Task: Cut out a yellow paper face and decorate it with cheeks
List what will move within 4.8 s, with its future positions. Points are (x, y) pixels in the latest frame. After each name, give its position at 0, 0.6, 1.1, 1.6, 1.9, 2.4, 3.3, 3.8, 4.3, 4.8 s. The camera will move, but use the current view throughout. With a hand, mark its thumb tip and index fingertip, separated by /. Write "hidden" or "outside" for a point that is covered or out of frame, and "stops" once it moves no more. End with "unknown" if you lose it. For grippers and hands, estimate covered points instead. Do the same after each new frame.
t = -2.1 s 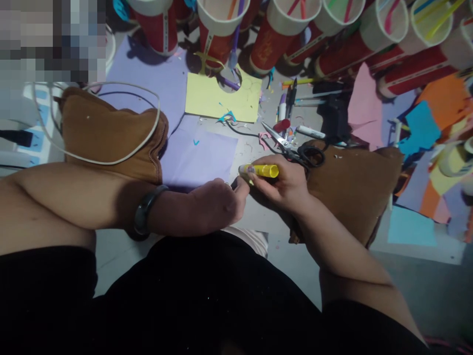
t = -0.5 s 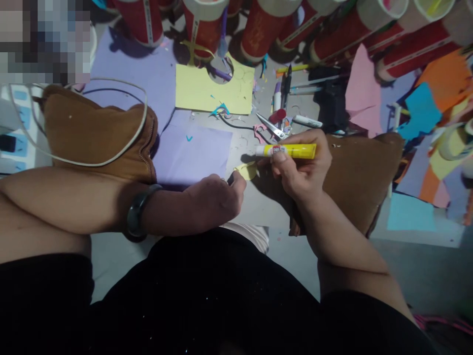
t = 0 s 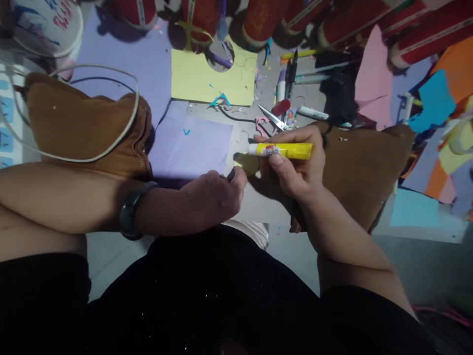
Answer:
yellow glue pen: (283, 149) (274, 153) (260, 163) (278, 142) (259, 161) (290, 155) (289, 150) (283, 156) (275, 167) (287, 162)
left hand: (223, 187)/(239, 179) (223, 187)/(238, 178) (225, 190)/(237, 180) (220, 188)/(237, 180) (223, 188)/(240, 179) (220, 188)/(237, 181) (220, 190)/(228, 185) (221, 187)/(234, 181) stops

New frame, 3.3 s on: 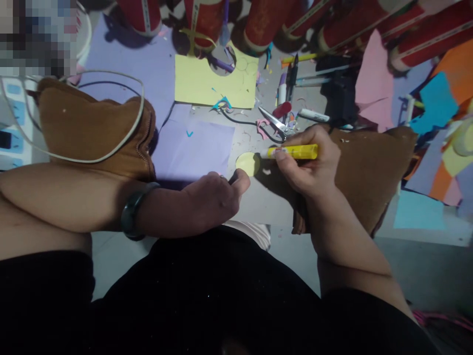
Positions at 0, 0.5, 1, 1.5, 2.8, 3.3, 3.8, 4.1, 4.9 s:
yellow glue pen: (290, 152) (284, 157) (276, 168) (289, 163) (260, 167) (260, 165) (282, 155) (282, 168) (282, 162)
left hand: (222, 191)/(229, 186) (223, 188)/(236, 182) (220, 190)/(237, 182) (221, 188)/(237, 181) (224, 189)/(236, 179) (225, 187)/(237, 179) (222, 187)/(233, 180) stops
right hand: (273, 153)/(283, 152) (266, 160)/(274, 154) (259, 170)/(272, 169) (269, 164)/(283, 162) (249, 171)/(249, 162) (249, 171)/(251, 163) (265, 160)/(274, 151) (266, 170)/(277, 166) (265, 165)/(274, 160)

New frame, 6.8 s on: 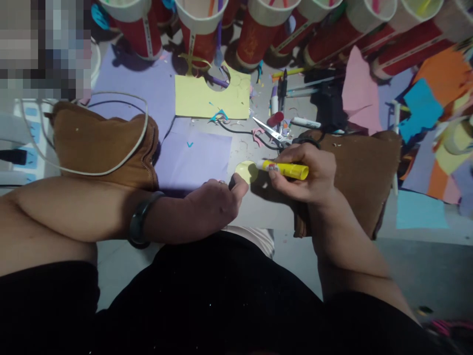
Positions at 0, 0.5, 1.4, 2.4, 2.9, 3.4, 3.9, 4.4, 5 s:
yellow glue pen: (284, 170) (314, 144) (292, 121) (248, 118) stops
left hand: (221, 192)/(236, 185) (223, 196)/(232, 187) (223, 193)/(234, 182) (222, 183)/(221, 188) (224, 182)/(224, 183) (225, 182)/(223, 182) (223, 182)/(224, 181) (228, 181)/(228, 181) (230, 179)/(230, 179)
right hand: (265, 172)/(277, 167) (301, 144)/(310, 139) (281, 129)/(288, 114) (241, 125)/(251, 113) (237, 200)/(234, 199) (231, 192)/(231, 192) (231, 193)/(231, 191) (236, 195)/(236, 198) (233, 194)/(234, 197)

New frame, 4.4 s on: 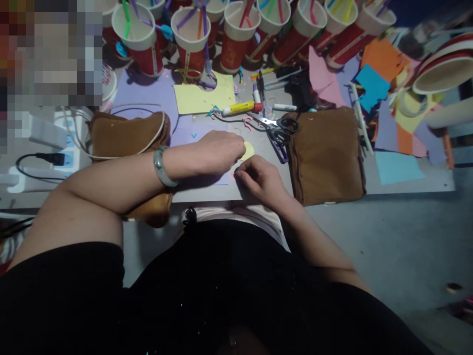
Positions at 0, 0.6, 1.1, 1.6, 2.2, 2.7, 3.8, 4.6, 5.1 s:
tiny pink paper cheek: hidden (234, 170) (257, 155) (259, 155) (263, 144) hidden (241, 150) stops
left hand: (231, 160)/(231, 163) (233, 159)/(232, 161) (251, 154)/(251, 157) (253, 152)/(251, 157) (244, 175)/(242, 174) (247, 200)/(250, 175) stops
right hand: (239, 171)/(240, 175) (237, 172)/(239, 174) (259, 155)/(261, 157) (256, 154)/(262, 156) (260, 143)/(266, 148) unknown

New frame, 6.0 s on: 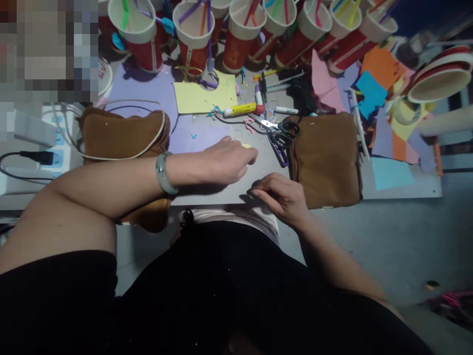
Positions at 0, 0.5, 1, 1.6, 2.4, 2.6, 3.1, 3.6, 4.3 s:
tiny pink paper cheek: hidden hidden hidden (263, 164) (262, 168) (264, 156) (248, 155) (249, 154) (246, 157)
left hand: (242, 165)/(249, 165) (240, 158)/(252, 160) (241, 160)/(252, 162) (259, 164)/(260, 165) (256, 170)/(251, 170) (252, 182)/(248, 185) (246, 188)/(245, 184) (242, 185)/(243, 185) (244, 189)/(241, 185)
right hand: (253, 189)/(256, 193) (235, 176)/(234, 174) (238, 176)/(238, 177) (264, 166)/(262, 164) (263, 168)/(266, 170) (264, 157)/(268, 159) (247, 153)/(256, 157) (247, 152)/(254, 155) (254, 151)/(256, 152)

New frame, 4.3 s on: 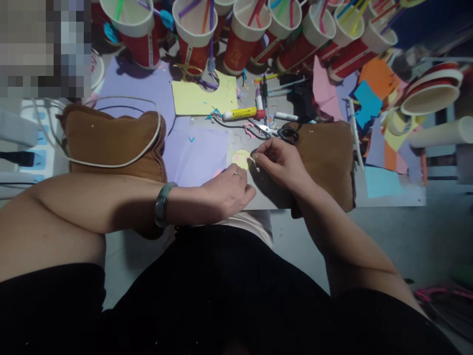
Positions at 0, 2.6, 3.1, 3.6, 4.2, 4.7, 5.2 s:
left hand: (241, 196)/(239, 191) (246, 137)/(260, 136) (239, 156)/(238, 160) (227, 176)/(224, 179) (229, 175)/(224, 179) (231, 176)/(227, 182) (231, 192)/(226, 198)
right hand: (253, 157)/(255, 158) outside (237, 205)/(240, 201) (233, 188)/(244, 161) (233, 187)/(245, 161) (238, 184)/(249, 159) (250, 181)/(251, 175)

